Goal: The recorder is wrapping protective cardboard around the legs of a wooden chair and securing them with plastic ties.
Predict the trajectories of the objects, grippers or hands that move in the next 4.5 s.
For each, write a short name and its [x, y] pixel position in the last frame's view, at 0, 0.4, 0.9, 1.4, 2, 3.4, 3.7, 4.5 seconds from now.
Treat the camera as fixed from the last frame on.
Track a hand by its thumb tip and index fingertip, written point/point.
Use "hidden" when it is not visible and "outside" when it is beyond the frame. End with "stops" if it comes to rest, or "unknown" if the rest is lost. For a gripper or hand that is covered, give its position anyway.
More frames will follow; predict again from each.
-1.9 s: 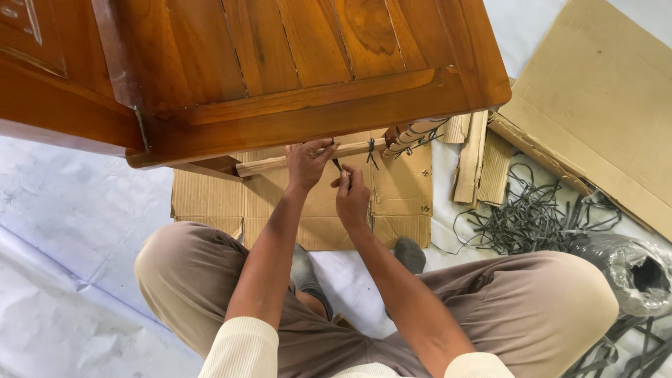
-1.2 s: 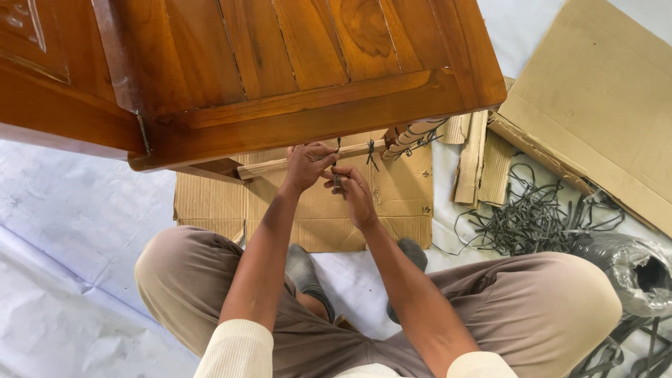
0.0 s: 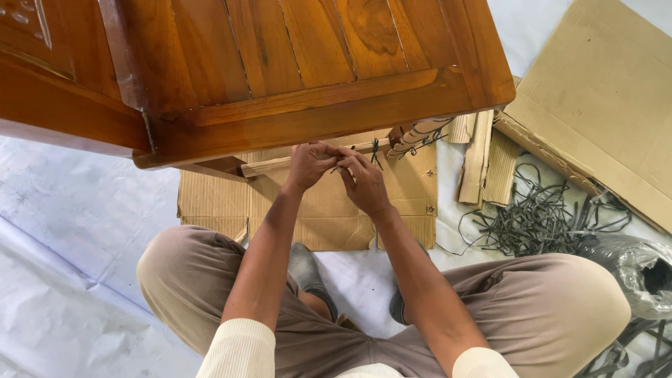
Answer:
left hand: [341, 157]/[339, 152] [334, 158]/[332, 147] [338, 159]/[335, 148] [338, 155]/[337, 144] [334, 150]/[332, 144] [321, 141]/[315, 135] [318, 140]/[313, 135] [329, 145]/[331, 146]
right hand: [340, 166]/[342, 163] [347, 162]/[350, 158] [344, 158]/[350, 158] [347, 152]/[347, 152] [340, 156]/[342, 152] [344, 165]/[343, 172] [343, 167]/[341, 173] [345, 157]/[340, 149]

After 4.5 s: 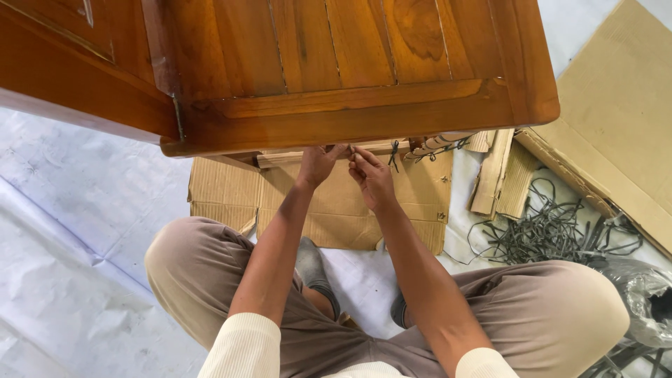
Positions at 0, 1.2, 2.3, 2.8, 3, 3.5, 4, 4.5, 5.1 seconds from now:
left hand: [345, 143]/[346, 143] [351, 150]/[353, 143] [346, 148]/[345, 144] [349, 149]/[350, 145] [350, 152]/[351, 146] [349, 151]/[350, 147] [347, 147]/[347, 143] [349, 145]/[348, 142] [371, 157]/[370, 135]
right hand: [359, 156]/[354, 148] [361, 147]/[361, 147] [356, 152]/[356, 147] [357, 153]/[355, 149] [357, 154]/[354, 149] [355, 155]/[355, 152] [356, 165]/[355, 168] [354, 174]/[353, 179] [391, 204]/[390, 209]

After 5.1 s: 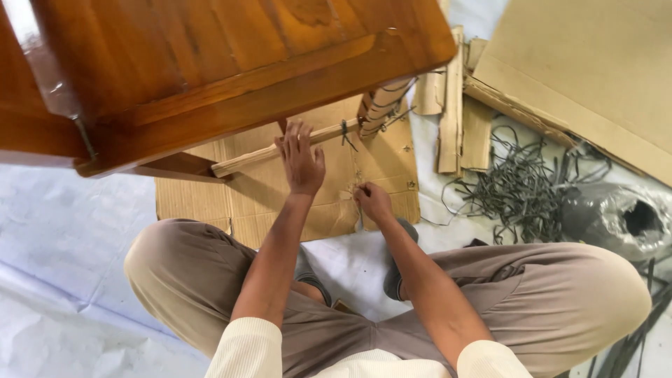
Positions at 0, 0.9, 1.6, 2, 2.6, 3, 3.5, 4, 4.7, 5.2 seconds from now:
black plastic tie: hidden [459, 182] [380, 163] [335, 161] [249, 190] [297, 181] [280, 185] [275, 186] [257, 137] [259, 138]
left hand: [317, 148]/[310, 126] [390, 192]/[396, 186] [378, 164]/[376, 164] [335, 157]/[334, 159] [214, 180]/[213, 180] [237, 159]/[234, 152] [254, 137]/[258, 150] [255, 136]/[252, 134] stops
right hand: [356, 189]/[356, 194] [443, 196]/[449, 189] [380, 179]/[381, 174] [346, 174]/[348, 180] [267, 193]/[270, 197] [299, 180]/[301, 186] [275, 156]/[267, 152] [265, 159]/[260, 151] [253, 124]/[260, 131] [269, 129]/[269, 139]

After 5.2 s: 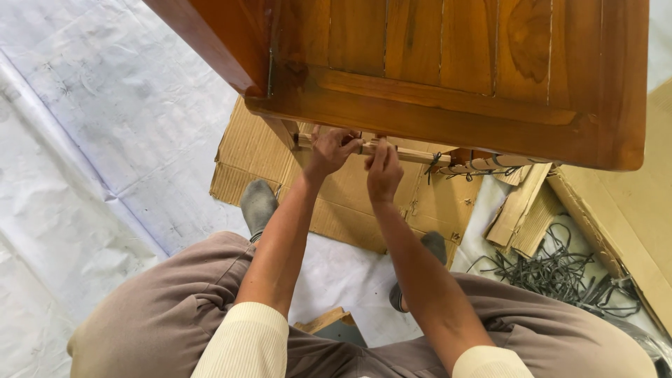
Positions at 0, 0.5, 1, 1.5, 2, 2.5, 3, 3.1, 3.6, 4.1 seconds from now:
right hand: [382, 142]/[372, 150] [354, 154]/[358, 144] [359, 161]/[360, 163] [365, 168]/[363, 171] [365, 164]/[364, 162] [368, 155]/[370, 152] [370, 152]/[373, 151] [368, 151]/[372, 148] [373, 148]/[367, 153] [370, 156]/[369, 157]

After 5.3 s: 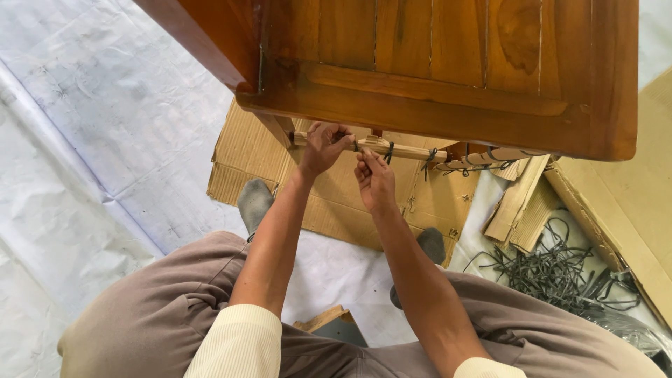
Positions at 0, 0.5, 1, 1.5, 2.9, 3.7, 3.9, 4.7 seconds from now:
right hand: [369, 153]/[364, 149] [358, 149]/[358, 143] [360, 147]/[360, 145] [360, 145]/[362, 142] [355, 149]/[355, 146] [357, 156]/[357, 155] [359, 159]/[358, 161] [356, 169]/[355, 171]

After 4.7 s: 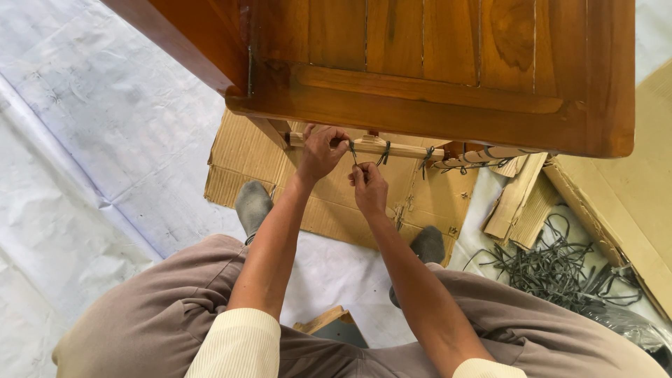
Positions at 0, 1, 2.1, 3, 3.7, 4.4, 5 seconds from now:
black plastic tie: [353, 152] [362, 136] stops
black plastic tie: hidden hidden hidden hidden [494, 244] [483, 245] [401, 198]
left hand: [347, 142]/[345, 139] [338, 153]/[338, 141] [346, 143]/[342, 131] [434, 204]/[446, 180] [422, 237]/[428, 220] [429, 226]/[428, 213] [402, 172]/[406, 173]
right hand: [356, 168]/[355, 170] [484, 153]/[495, 162] [521, 99]/[562, 89] [494, 208]/[499, 209] [499, 246]/[501, 247] [502, 211]/[506, 211] [405, 209]/[399, 206]

